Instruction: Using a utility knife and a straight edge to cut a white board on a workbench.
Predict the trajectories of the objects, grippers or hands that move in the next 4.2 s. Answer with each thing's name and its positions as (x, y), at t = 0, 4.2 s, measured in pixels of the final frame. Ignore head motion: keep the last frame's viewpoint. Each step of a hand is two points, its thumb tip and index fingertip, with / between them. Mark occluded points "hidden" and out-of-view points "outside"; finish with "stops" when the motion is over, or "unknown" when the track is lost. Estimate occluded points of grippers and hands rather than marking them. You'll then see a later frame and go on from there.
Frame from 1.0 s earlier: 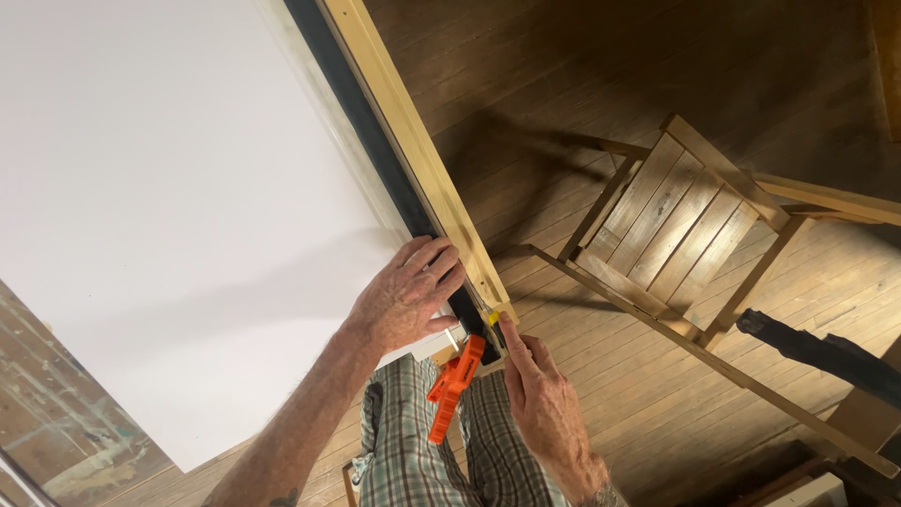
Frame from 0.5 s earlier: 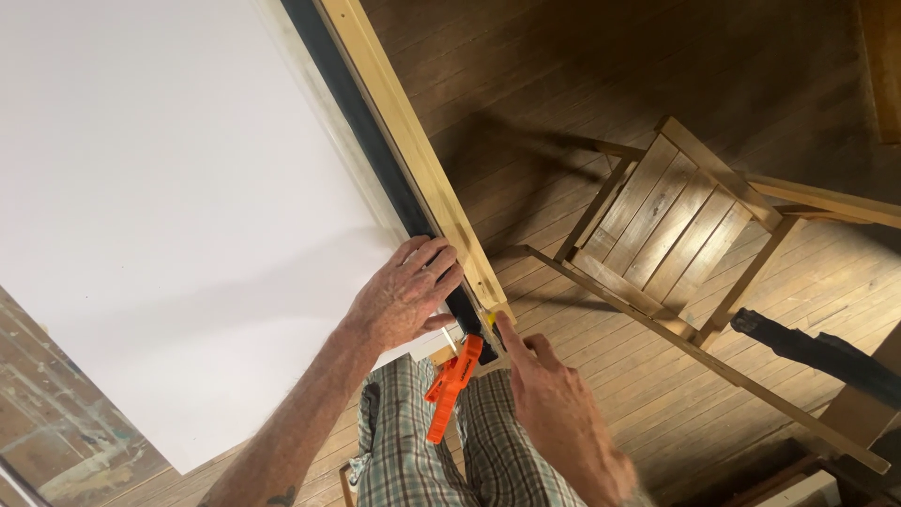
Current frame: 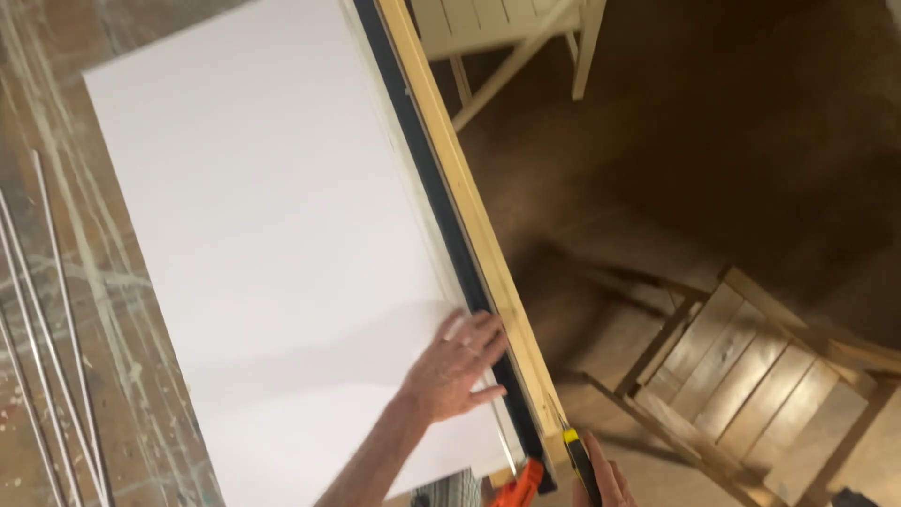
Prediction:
left hand: (507, 392)/(508, 336) (188, 348)/(204, 321)

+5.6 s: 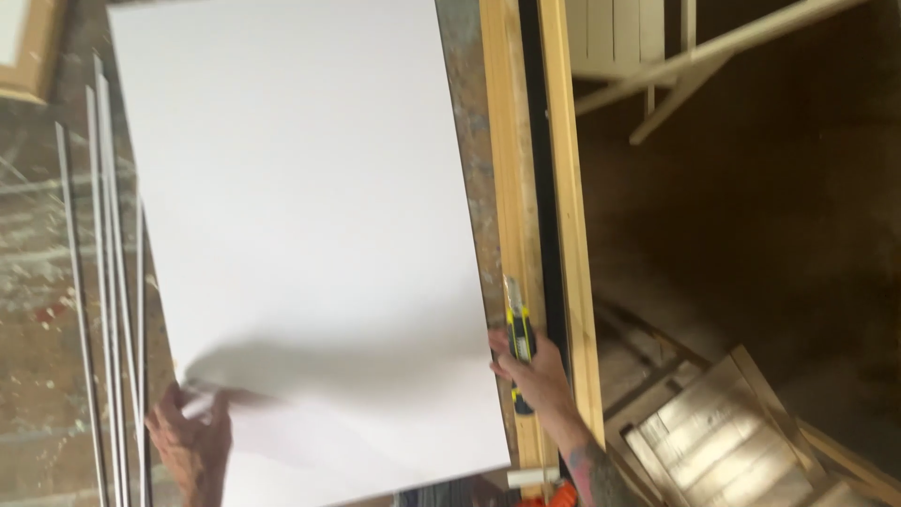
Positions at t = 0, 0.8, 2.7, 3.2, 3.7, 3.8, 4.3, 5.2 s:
yellow and black utility knife: (520, 338) (512, 347) hidden hidden (599, 436) (643, 409) (629, 358) (614, 288)
large white board: (313, 246) (292, 266) (392, 200) (363, 218) (356, 216) (356, 218) (368, 207) (387, 206)
left hand: (221, 401)/(175, 389) (94, 368)/(126, 412) (548, 140)/(543, 71) (249, 309)/(197, 302) (208, 304)/(186, 289) (211, 307)/(188, 287) (222, 298)/(204, 282) (263, 273)/(253, 273)

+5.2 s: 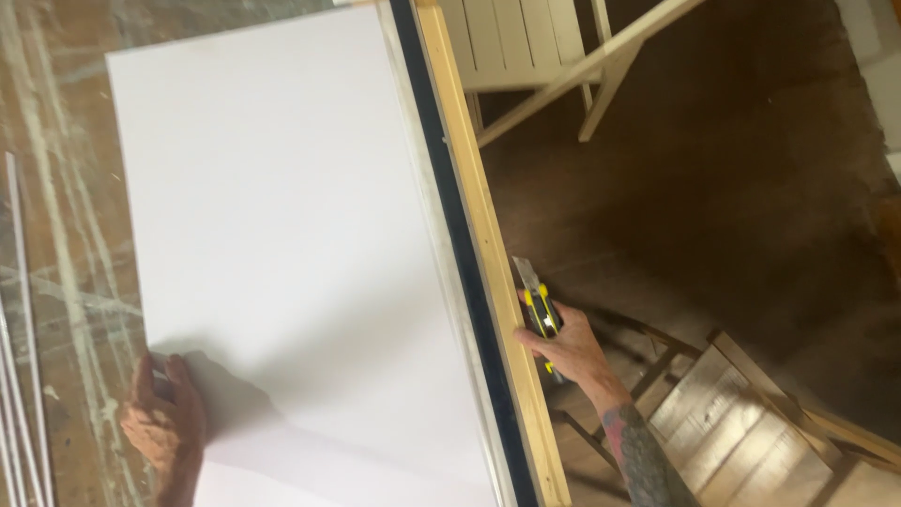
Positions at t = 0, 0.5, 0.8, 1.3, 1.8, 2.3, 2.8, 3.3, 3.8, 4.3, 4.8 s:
yellow and black utility knife: (541, 311) (521, 258) (521, 256) (521, 258) (520, 255) (527, 241) (509, 207) (512, 198) (510, 202) (557, 325) (549, 391)
left hand: (168, 360)/(160, 361) (177, 358)/(166, 372) (195, 351)/(150, 359) (212, 344)/(148, 361) (220, 337)/(151, 359) (195, 332)/(151, 339) (196, 274)/(143, 290) (380, 264)/(336, 196) (467, 264)/(441, 159) stops
right hand: (514, 333)/(512, 301) (501, 281)/(519, 279) (502, 282)/(521, 280) (503, 282)/(530, 281) (504, 282)/(531, 281) (504, 259)/(506, 244) (489, 229)/(508, 231) (484, 224)/(503, 221) (485, 227)/(502, 222) (511, 347)/(541, 335) (507, 410)/(534, 397)

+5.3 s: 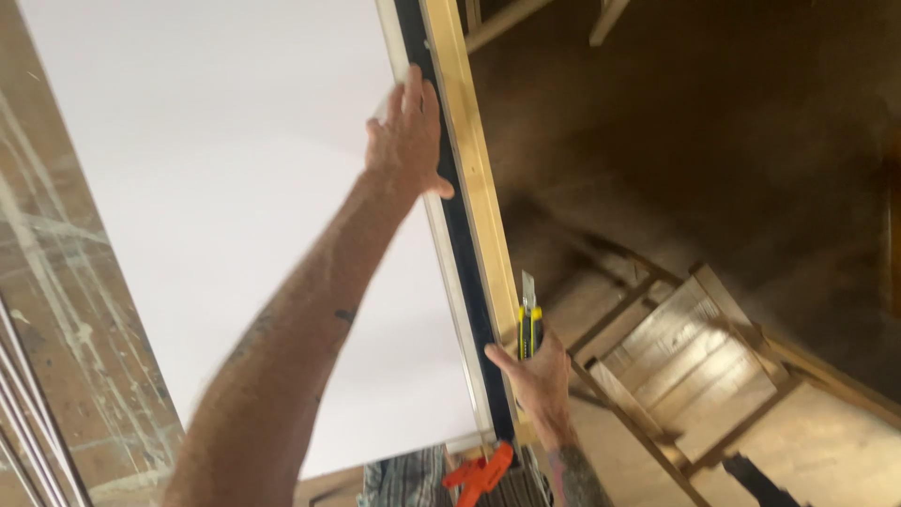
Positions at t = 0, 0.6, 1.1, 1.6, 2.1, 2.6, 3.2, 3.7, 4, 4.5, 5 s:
yellow and black utility knife: (529, 330) (528, 332) outside outside outside outside outside outside outside outside (443, 45)
left hand: (453, 200)/(426, 81) (453, 214)/(435, 87) (436, 185)/(442, 96) (435, 157)/(445, 97) (445, 165)/(447, 98) (446, 167)/(447, 97) (450, 187)/(448, 96) (462, 196)/(444, 94) (462, 187)/(441, 92) (460, 208)/(438, 100) (458, 210)/(440, 93)
right hand: (490, 349)/(514, 338) (498, 344)/(534, 321) outside outside outside outside outside outside outside (438, 34)/outside (445, 78)/(445, 25)

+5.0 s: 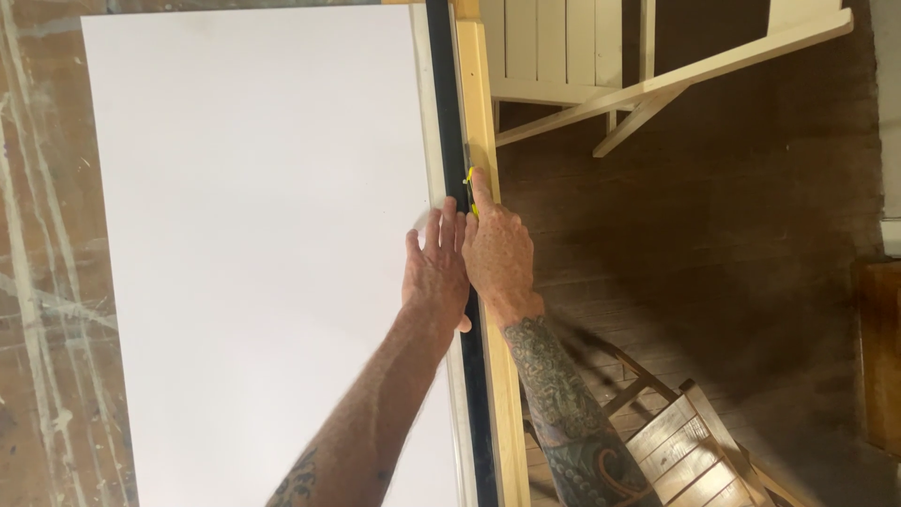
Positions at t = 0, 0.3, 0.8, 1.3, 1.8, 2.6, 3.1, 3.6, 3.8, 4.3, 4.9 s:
yellow and black utility knife: (472, 189) (475, 212) (478, 250) (482, 304) (485, 353) (492, 428) (496, 469) (499, 473) (497, 472) (498, 481) outside
left hand: (465, 334)/(462, 224) (466, 332)/(461, 223) (460, 331)/(456, 219) (463, 334)/(455, 219) (463, 331)/(455, 213) (463, 330)/(453, 208) (461, 329)/(452, 207) (465, 375)/(473, 317) (468, 429)/(474, 335) (465, 426)/(473, 323) (465, 427)/(470, 324)
right hand: (470, 218)/(476, 172) (475, 240)/(480, 194) (477, 284)/(480, 234) (481, 333)/(485, 286) (483, 382)/(491, 336) (489, 461)/(500, 415) (493, 505)/(505, 458) (496, 504)/(504, 456) (495, 501)/(500, 455) outside/(505, 464) outside/(511, 505)

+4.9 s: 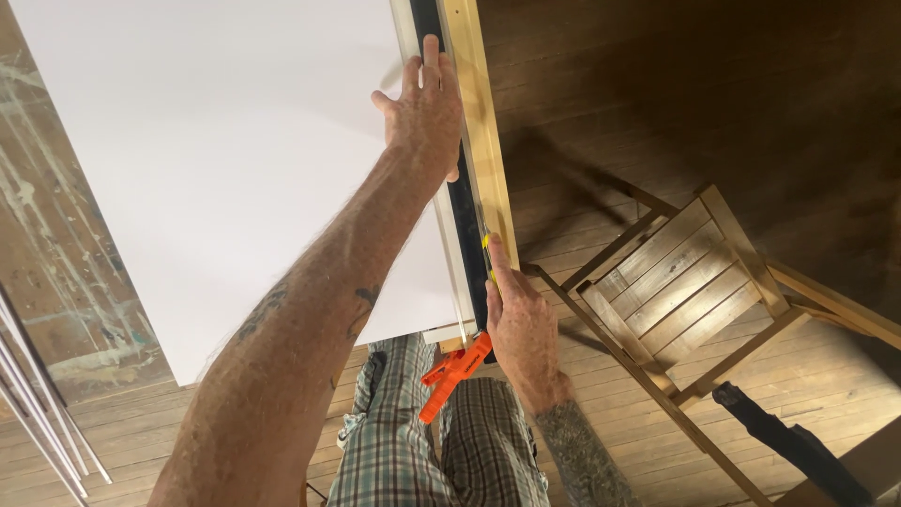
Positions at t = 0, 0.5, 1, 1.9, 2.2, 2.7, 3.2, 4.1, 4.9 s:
yellow and black utility knife: (489, 255) (498, 308) (501, 341) (529, 372) (491, 214) (499, 227) (506, 148) outside outside
left hand: (449, 185)/(441, 57) (450, 186)/(440, 56) (448, 185)/(437, 56) (450, 183)/(441, 53) (454, 188)/(444, 58) outside outside outside outside
right hand: (487, 288)/(497, 237) (497, 337)/(505, 292) (502, 372)/(510, 326) (521, 394)/(536, 354) (473, 238)/(494, 221) (472, 248)/(500, 229) (498, 113)/(528, 95) outside outside

